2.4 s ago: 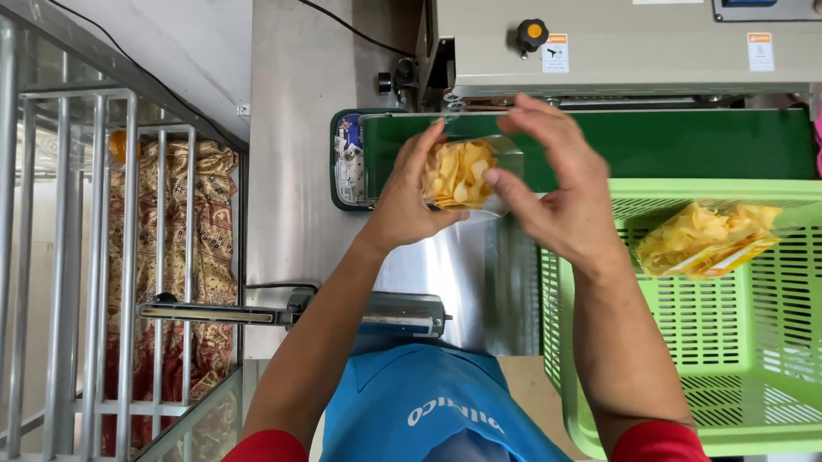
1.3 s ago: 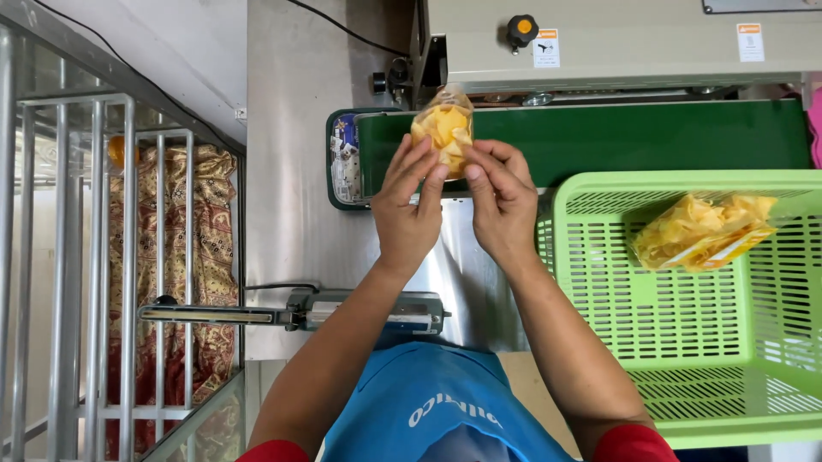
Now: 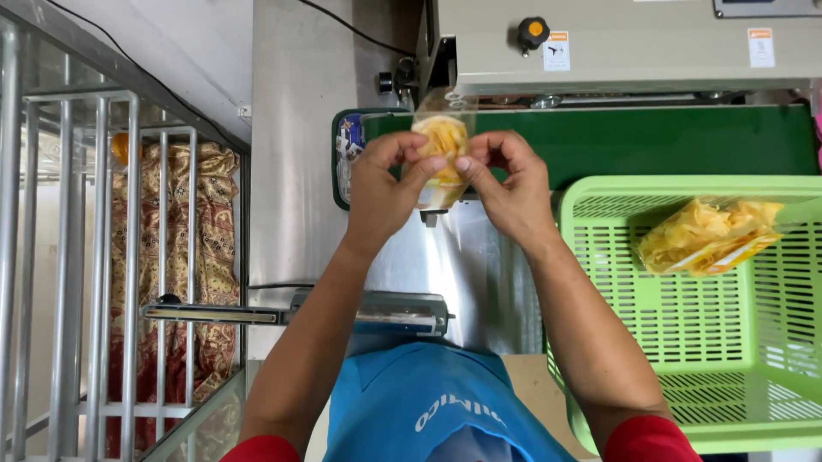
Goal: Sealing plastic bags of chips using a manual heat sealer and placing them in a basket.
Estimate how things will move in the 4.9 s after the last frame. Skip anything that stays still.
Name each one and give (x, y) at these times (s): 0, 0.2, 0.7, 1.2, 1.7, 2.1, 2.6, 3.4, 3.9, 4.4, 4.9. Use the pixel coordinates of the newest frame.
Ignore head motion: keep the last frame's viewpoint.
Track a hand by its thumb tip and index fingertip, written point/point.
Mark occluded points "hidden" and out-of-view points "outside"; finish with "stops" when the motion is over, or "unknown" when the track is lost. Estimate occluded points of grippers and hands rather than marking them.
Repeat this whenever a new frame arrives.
yellow taro chips bag: (439, 157) (442, 159) (442, 186) (449, 168) (450, 172) (452, 173) (456, 170) (456, 169) (457, 169) (456, 174) (454, 202)
left hand: (447, 163)/(425, 145) (443, 168)/(434, 163) (445, 183)/(438, 179) (451, 178)/(440, 164) (433, 169)/(431, 142) (444, 159)/(439, 127) (458, 157)/(450, 153) (456, 154)/(448, 150) (455, 153)/(455, 142) (448, 159)/(449, 156) (445, 195)/(445, 195)
right hand: (457, 160)/(470, 147) (455, 163)/(458, 155) (454, 184)/(457, 169) (463, 175)/(466, 164) (466, 180)/(470, 169) (469, 175)/(472, 165) (469, 163)/(475, 155) (477, 160)/(489, 135) (477, 153)/(474, 146) (486, 153)/(479, 157) (480, 192)/(475, 193)

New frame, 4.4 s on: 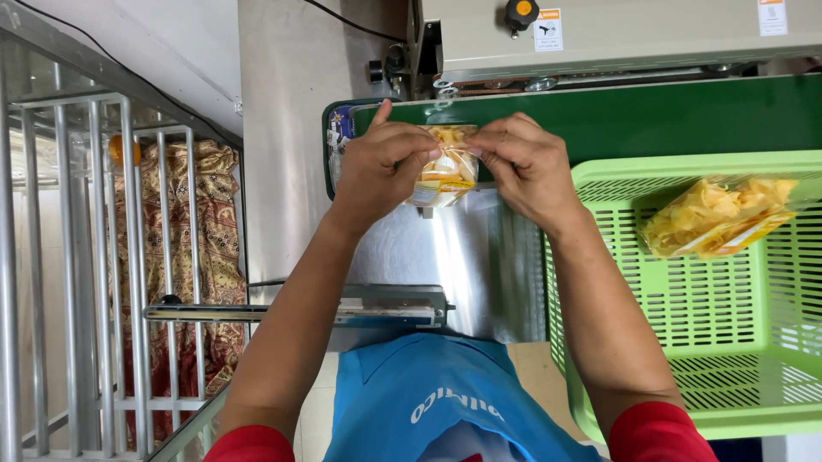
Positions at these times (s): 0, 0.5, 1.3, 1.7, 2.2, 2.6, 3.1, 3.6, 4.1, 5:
yellow taro chips bag: (444, 166) (443, 195) (400, 318) (387, 266) (394, 265) (393, 269) (393, 269) (390, 273) (390, 269) (389, 264)
left hand: (436, 151)/(437, 148) (434, 188)/(434, 188) (391, 280)/(394, 275) (378, 283)/(375, 283) (383, 307)/(383, 309) (380, 319)/(382, 315) (378, 326)/(379, 319) (377, 342)/(384, 324) (382, 348)/(384, 323) (390, 348)/(391, 318)
right hand: (475, 143)/(467, 147) (469, 185)/(464, 186) (422, 288)/(417, 289) (406, 289)/(402, 290) (409, 316)/(401, 313) (402, 325)/(400, 318) (394, 327)/(396, 321) (395, 330)/(394, 321) (399, 330)/(395, 322) (411, 322)/(411, 314)

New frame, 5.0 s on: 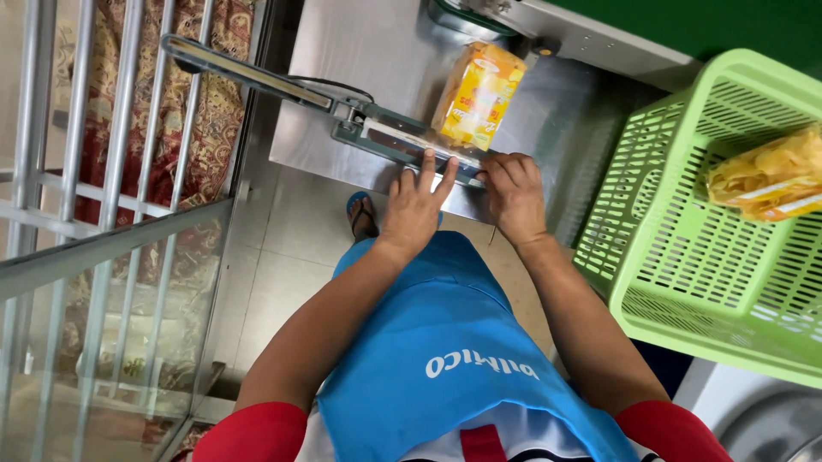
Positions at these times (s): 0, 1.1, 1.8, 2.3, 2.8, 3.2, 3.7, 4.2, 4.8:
heat sealer lever arm: (250, 74) (263, 85) (432, 134) stops
left hand: (433, 201)/(456, 163) (439, 186)/(441, 155) (433, 209)/(455, 158) (434, 196)/(457, 159) (434, 195)/(457, 158) (442, 211)/(457, 157) (437, 193)/(457, 157) stops
right hand: (478, 173)/(482, 163) (294, 111)/(286, 56) (519, 112)/(504, 134) (487, 117)/(493, 134) (490, 116)/(495, 135) (492, 113)/(497, 141) (496, 110)/(503, 142) (500, 110)/(506, 141) (504, 111)/(506, 140)

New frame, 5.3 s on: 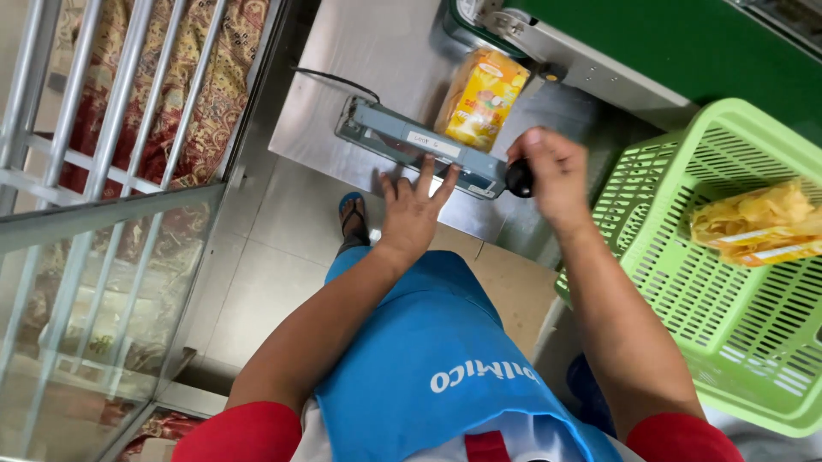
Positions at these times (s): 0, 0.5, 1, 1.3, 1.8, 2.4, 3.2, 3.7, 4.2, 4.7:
yellow taro chips bag: (482, 101) (480, 103) (480, 106) (476, 106) (481, 105) (485, 108) (481, 105) (472, 85) (506, 54) (436, 91)
heat sealer lever arm: (434, 142) (293, 44) (257, 71) stops
left hand: (431, 208)/(455, 170) (424, 200)/(439, 174) (408, 203)/(416, 184) (410, 201)/(435, 168) (436, 163)/(441, 136) (497, 134)/(456, 79) (498, 136)/(465, 74) (487, 110)/(460, 58) (503, 93)/outside (437, 132)/(384, 40)
right hand: (530, 131)/(508, 154) (307, 111)/(299, 54) (323, 147)/(320, 113) (459, 179)/(459, 170) (474, 177)/(468, 171) (480, 174)/(470, 172) (477, 173)/(469, 166) (494, 167)/(484, 150) (487, 165)/(501, 135) (459, 182)/(480, 116)

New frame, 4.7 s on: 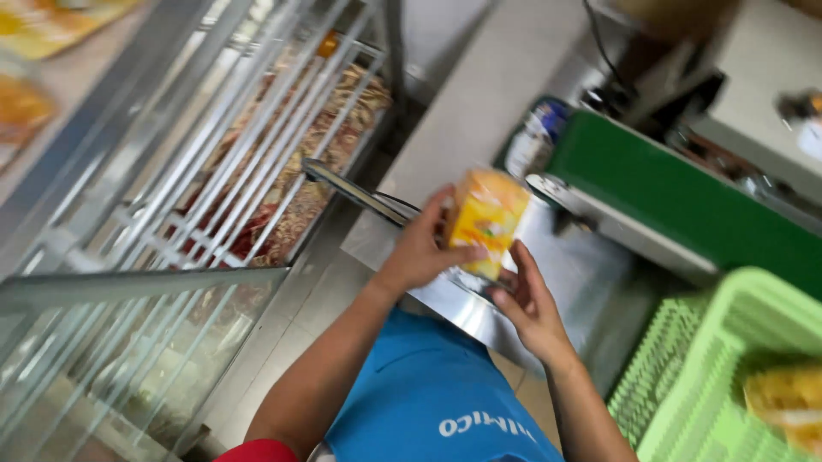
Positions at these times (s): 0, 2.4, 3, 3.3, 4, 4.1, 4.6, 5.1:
yellow taro chips bag: (786, 393) (786, 393) outside (734, 190) (656, 177) (651, 184) (657, 175) (667, 172)
left hand: (483, 255)/(451, 186) (440, 158)/(467, 145) (656, 326)/(669, 269) (706, 254)/(706, 169) (695, 231)/(675, 114) (697, 242)/(684, 118) (690, 233)/(676, 117) (690, 203)/(689, 128)
right hand: (497, 297)/(519, 246) (778, 369)/(791, 355) outside (781, 239)/(779, 235) (622, 211)/(702, 172) (615, 210)/(713, 172) (628, 205)/(731, 173) (654, 201)/(729, 172)

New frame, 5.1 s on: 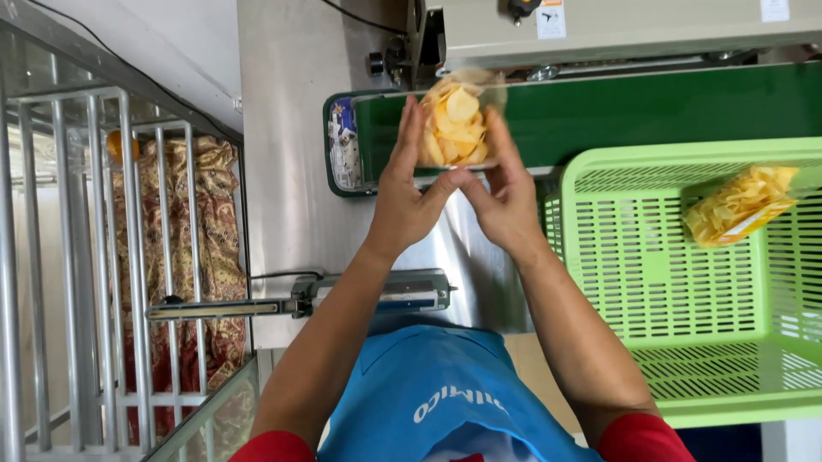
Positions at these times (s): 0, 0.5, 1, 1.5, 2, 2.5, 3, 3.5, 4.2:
yellow taro chips bag: (456, 124) (453, 128) (445, 153) (441, 148) (442, 177) (443, 176) (452, 169) stops
left hand: (468, 169)/(421, 103) (449, 154)/(437, 135) (439, 166)/(429, 159) (441, 171)/(432, 165) (446, 187)/(437, 181) (428, 161)/(427, 145) (445, 152)/(448, 147) (453, 171)/(432, 162) (448, 159)/(439, 154)
right hand: (450, 171)/(489, 111) (466, 156)/(474, 139) (452, 163)/(467, 157) (456, 165)/(465, 160) (456, 182)/(460, 174) (458, 184)/(462, 173) (460, 168)/(465, 159) (466, 159)/(472, 152) (465, 164)/(480, 137)

